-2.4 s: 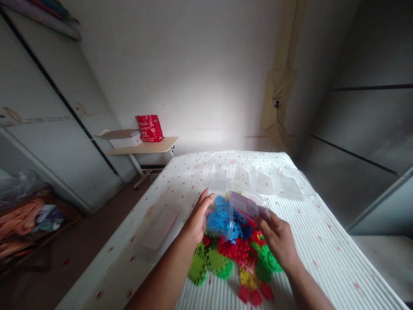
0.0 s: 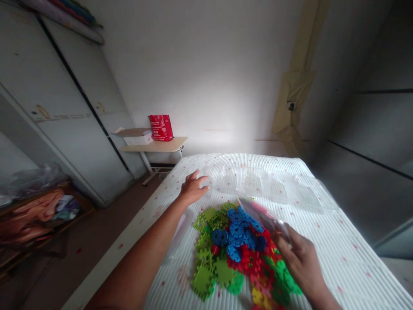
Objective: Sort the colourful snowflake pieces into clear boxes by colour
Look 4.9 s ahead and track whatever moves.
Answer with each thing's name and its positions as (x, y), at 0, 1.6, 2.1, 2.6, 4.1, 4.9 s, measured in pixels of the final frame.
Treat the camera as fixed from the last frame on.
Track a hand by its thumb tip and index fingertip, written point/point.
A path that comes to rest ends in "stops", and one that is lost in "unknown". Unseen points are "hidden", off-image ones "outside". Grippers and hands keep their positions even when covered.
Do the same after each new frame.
clear plastic box: (202, 183) hidden (209, 177) (204, 180) stops
clear lid with white label: (261, 216) (258, 213) (260, 212) (248, 236) (165, 233) (165, 232)

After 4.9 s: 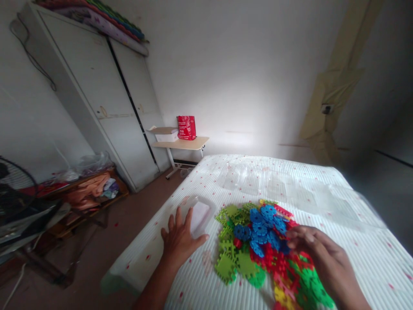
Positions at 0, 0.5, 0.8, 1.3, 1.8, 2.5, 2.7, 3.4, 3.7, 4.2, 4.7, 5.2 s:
pile of colourful snowflake pieces: (266, 250) (266, 250) (266, 250) (266, 250) (270, 244) (269, 235) (270, 234) (267, 234) (261, 237) (263, 243) (266, 249) (266, 248)
left hand: (203, 235)/(190, 210) (199, 230)/(191, 210) (200, 226)/(191, 205) (239, 291)/(237, 233) (254, 280)/(254, 233) (271, 270)/(260, 229) (275, 264)/(266, 232) (262, 248)/(249, 220) (256, 255)/(248, 231) (234, 249)/(229, 261) (245, 221)/(238, 208) (257, 236)/(251, 213)
right hand: (305, 236)/(294, 232) (306, 236)/(296, 233) (311, 233)/(300, 230) (319, 276)/(317, 245) (288, 273)/(287, 229) (279, 259)/(273, 224) (288, 253)/(281, 220) (282, 232)/(277, 206) (268, 228)/(261, 206) (276, 224)/(272, 211) (285, 234)/(289, 225) (268, 230)/(269, 213)

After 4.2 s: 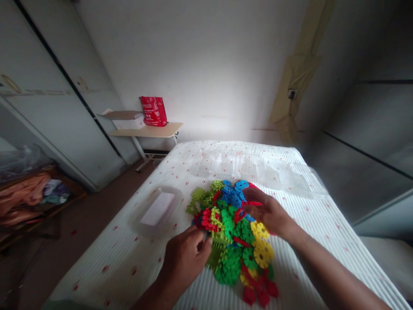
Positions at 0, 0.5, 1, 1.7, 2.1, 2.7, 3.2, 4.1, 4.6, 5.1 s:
pile of colourful snowflake pieces: (234, 227) (238, 230) (238, 229) (241, 230) (241, 237) (235, 239) (234, 237) (232, 229) (236, 237) (232, 245)
left hand: (206, 239)/(201, 251) (218, 207)/(212, 195) (229, 220)/(224, 199) (236, 215)/(240, 211) (233, 226)/(231, 225) (202, 204)/(204, 204) (224, 198)/(219, 191) (224, 192)/(223, 183) (232, 208)/(232, 198) (227, 205)/(242, 219)
right hand: (246, 208)/(243, 195) (254, 213)/(258, 204) (238, 213)/(241, 196) (239, 214)/(237, 192) (232, 215)/(228, 192) (261, 201)/(260, 198) (237, 210)/(242, 191) (234, 199)/(235, 181) (246, 223)/(245, 199) (255, 236)/(249, 221)

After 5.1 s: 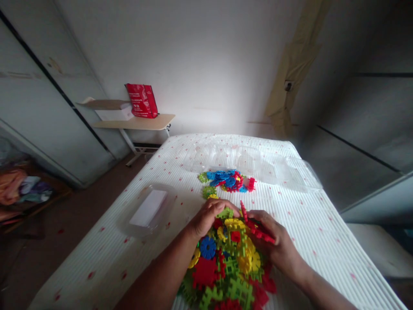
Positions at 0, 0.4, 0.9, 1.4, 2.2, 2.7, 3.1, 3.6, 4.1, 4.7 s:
pile of colourful snowflake pieces: (229, 245) (229, 247) (224, 247) (226, 247) (235, 226) (232, 222) (232, 230) (231, 229) (227, 229) (228, 239)
left hand: (223, 204)/(239, 217) (220, 206)/(241, 207) (223, 198)/(229, 192) outside/(201, 251) (234, 263)/(225, 220) (200, 260)/(193, 223) (208, 275)/(202, 221) (210, 254)/(219, 217) (208, 255)/(203, 216) (219, 309)/(210, 239)
right hand: (252, 234)/(246, 219) (261, 271)/(252, 235) (236, 299)/(225, 257) (245, 286)/(245, 238) (243, 212)/(240, 191) (209, 241)/(208, 201) (249, 201)/(253, 190) (227, 209)/(226, 198) (223, 232)/(216, 221) (265, 295)/(257, 238)

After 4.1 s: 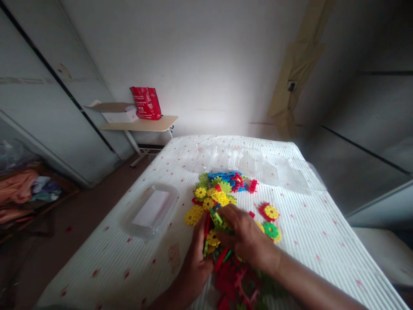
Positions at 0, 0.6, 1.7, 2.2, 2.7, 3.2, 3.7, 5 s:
pile of colourful snowflake pieces: (227, 231) (229, 240) (230, 226) (228, 224) (227, 225) (231, 225) (233, 230) (231, 233)
left hand: (208, 256)/(204, 217) outside/(210, 240) (211, 211)/(216, 205) (217, 177)/(209, 176) (226, 180)/(226, 188) (234, 175)/(233, 178) (257, 215)/(254, 202) (226, 216)/(222, 200)
right hand: (224, 234)/(216, 222) (265, 298)/(257, 240) (251, 217)/(246, 195) (238, 190)/(243, 179) (225, 198)/(227, 179) (235, 199)/(236, 175) (257, 232)/(259, 211) (243, 217)/(247, 201)

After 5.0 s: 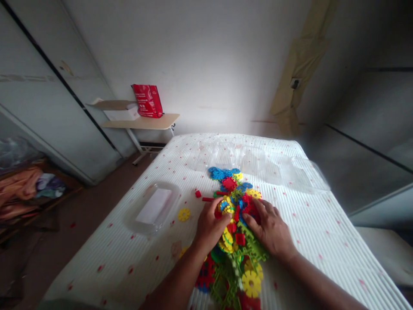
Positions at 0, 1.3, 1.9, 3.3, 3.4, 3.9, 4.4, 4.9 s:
pile of colourful snowflake pieces: (234, 231) (238, 229) (241, 235) (232, 231) (232, 231) (231, 231) (235, 236) (239, 240)
left hand: (229, 214)/(225, 198) (246, 203)/(244, 200) (234, 236)/(244, 237) (221, 171)/(216, 170) (221, 172)/(217, 171) (222, 174)/(222, 170) (234, 187)/(230, 174) (239, 236)/(258, 224)
right hand: (247, 216)/(250, 199) (256, 204)/(249, 196) (261, 202)/(254, 198) (222, 175)/(229, 172) (223, 176)/(228, 172) (217, 183)/(221, 172) (230, 200)/(232, 174) (258, 233)/(253, 209)

